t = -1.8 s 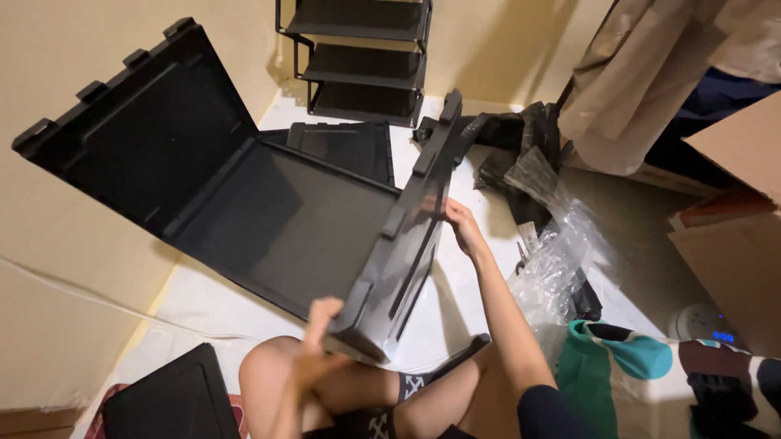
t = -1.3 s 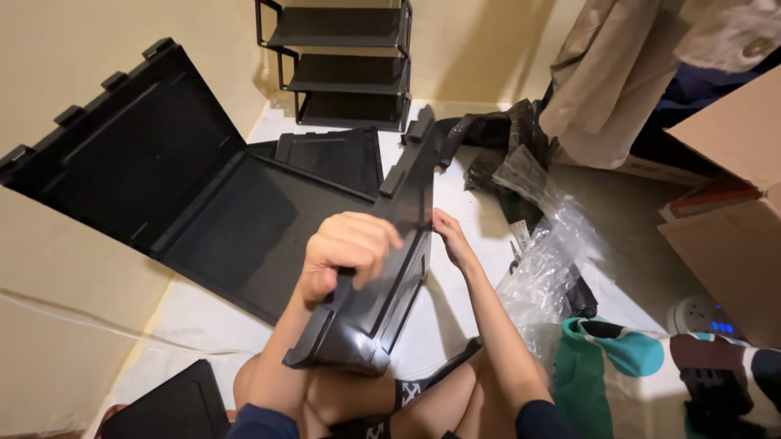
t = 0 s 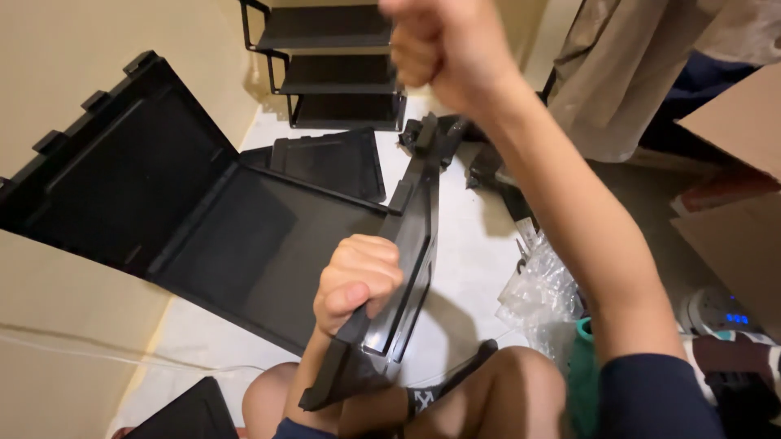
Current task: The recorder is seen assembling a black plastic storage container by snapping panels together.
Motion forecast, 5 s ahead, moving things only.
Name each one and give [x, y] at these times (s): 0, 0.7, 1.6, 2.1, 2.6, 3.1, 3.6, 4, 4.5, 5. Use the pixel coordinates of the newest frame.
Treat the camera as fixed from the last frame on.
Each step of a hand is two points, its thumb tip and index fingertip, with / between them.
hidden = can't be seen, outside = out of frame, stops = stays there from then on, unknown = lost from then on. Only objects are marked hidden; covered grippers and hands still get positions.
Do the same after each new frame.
partly assembled black plastic container with two upright side panels: [278, 244] [269, 253] [230, 288] [232, 297] [239, 290] [231, 282] [221, 292] [249, 286] [237, 283] [206, 293]
left hand: [364, 287]/[356, 302] [367, 290]/[360, 304] [314, 367]/[314, 383] [322, 359]/[319, 374] [456, 258]/[397, 252] [448, 234]/[384, 238] [377, 342]/[283, 331] [329, 338]/[221, 349] [401, 357]/[347, 350] [306, 418]/[182, 422]
right hand: [382, 32]/[436, 57] [373, 71]/[422, 87] [336, 134]/[383, 151] [389, 129]/[424, 152] [411, 138]/[423, 133] [409, 137]/[423, 132] [407, 138]/[423, 134] [406, 134]/[422, 132] [399, 134]/[416, 130] [402, 36]/[438, 69]

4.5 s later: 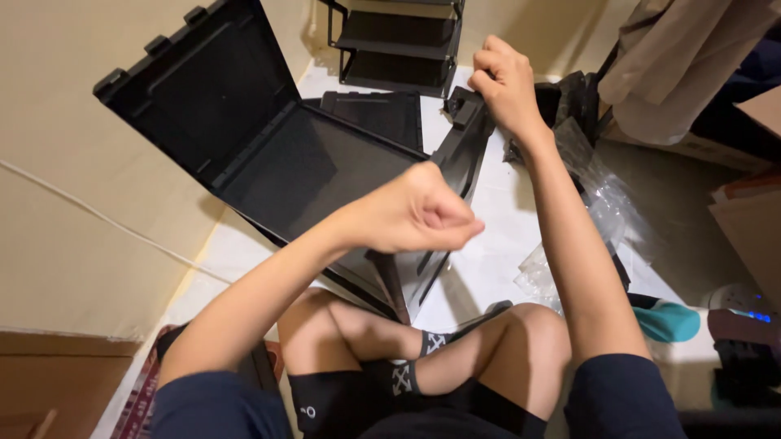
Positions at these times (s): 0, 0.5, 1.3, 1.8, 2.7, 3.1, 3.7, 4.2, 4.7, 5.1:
partly assembled black plastic container with two upright side panels: [327, 177] [331, 152] [331, 152] [331, 152] [335, 191] [323, 152] [294, 154] [290, 152] [316, 148] [332, 174]
left hand: [472, 233]/[425, 226] [409, 242]/[320, 229] [443, 239]/[372, 232] [493, 261]/[411, 244] [391, 256]/[370, 240] [248, 154]/[213, 131] [177, 117]/[146, 94] [161, 110]/[136, 92] [244, 136]/[216, 121] [415, 245]/[394, 234]
right hand: [469, 76]/[485, 74] outside/[523, 8] outside [473, 2]/[498, 20] [471, 94]/[463, 84] [441, 95]/[436, 84] [411, 148]/[406, 141] [404, 141]/[398, 133] [431, 143]/[424, 135] [481, 162]/[471, 172]

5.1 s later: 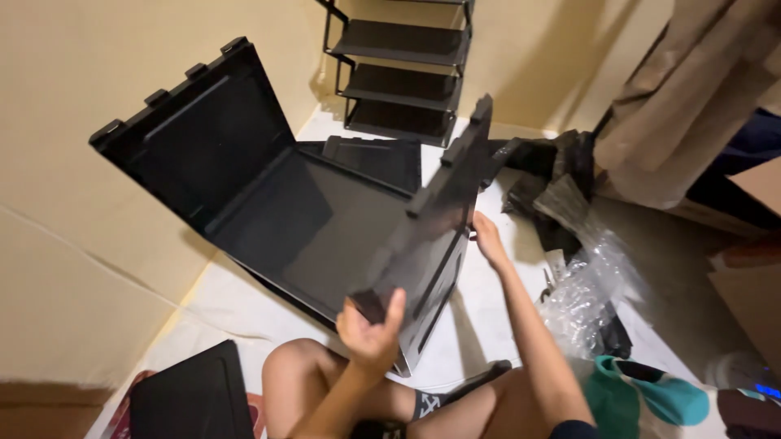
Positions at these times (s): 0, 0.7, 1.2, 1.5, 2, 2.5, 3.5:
partly assembled black plastic container with two upright side panels: [323, 219] [331, 233] [326, 227] [342, 224] [362, 241] stops
left hand: [397, 296]/[377, 285] [519, 134]/[520, 107] [567, 100]/[547, 116] [562, 100]/[554, 112] [517, 377]/[538, 359] outside outside
right hand: [475, 210]/[466, 219] [485, 104]/[486, 94] [517, 102]/[516, 92] [505, 101]/[502, 92] [584, 342]/[578, 335] unknown

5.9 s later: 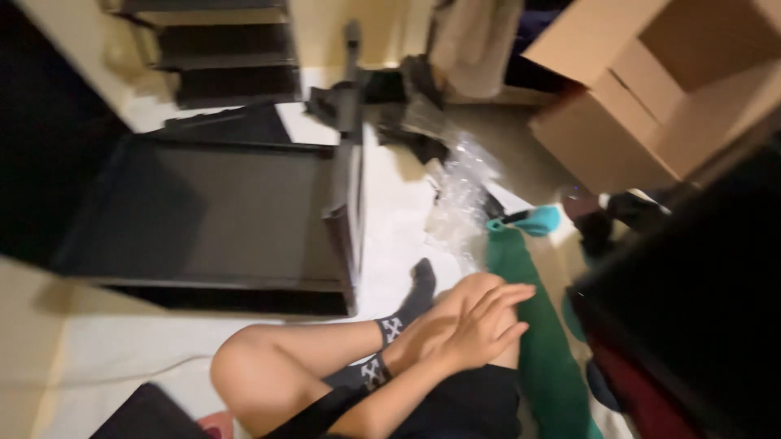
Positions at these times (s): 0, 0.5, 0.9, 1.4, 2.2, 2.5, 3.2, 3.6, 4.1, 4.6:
partly assembled black plastic container with two upright side panels: [207, 213] [207, 213] [207, 213] [207, 213] [207, 213] [207, 213] [207, 213] [207, 213] [207, 213] [203, 247]
flat black plastic panel: [146, 417] [146, 417] outside outside outside hidden outside outside outside outside
left hand: [522, 328]/[524, 294] [203, 430]/outside outside outside outside unknown

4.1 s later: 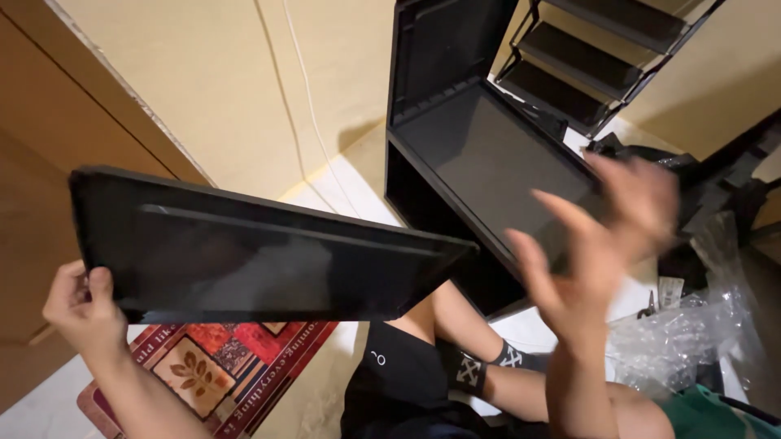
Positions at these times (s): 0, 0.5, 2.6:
partly assembled black plastic container with two upright side panels: [506, 177] [502, 189] [525, 208]
flat black plastic panel: [256, 256] [229, 205] [690, 69]
left hand: [104, 271]/[103, 277] [92, 257]/[80, 256] outside
right hand: [518, 238]/[574, 212] [512, 290]/[574, 280] unknown

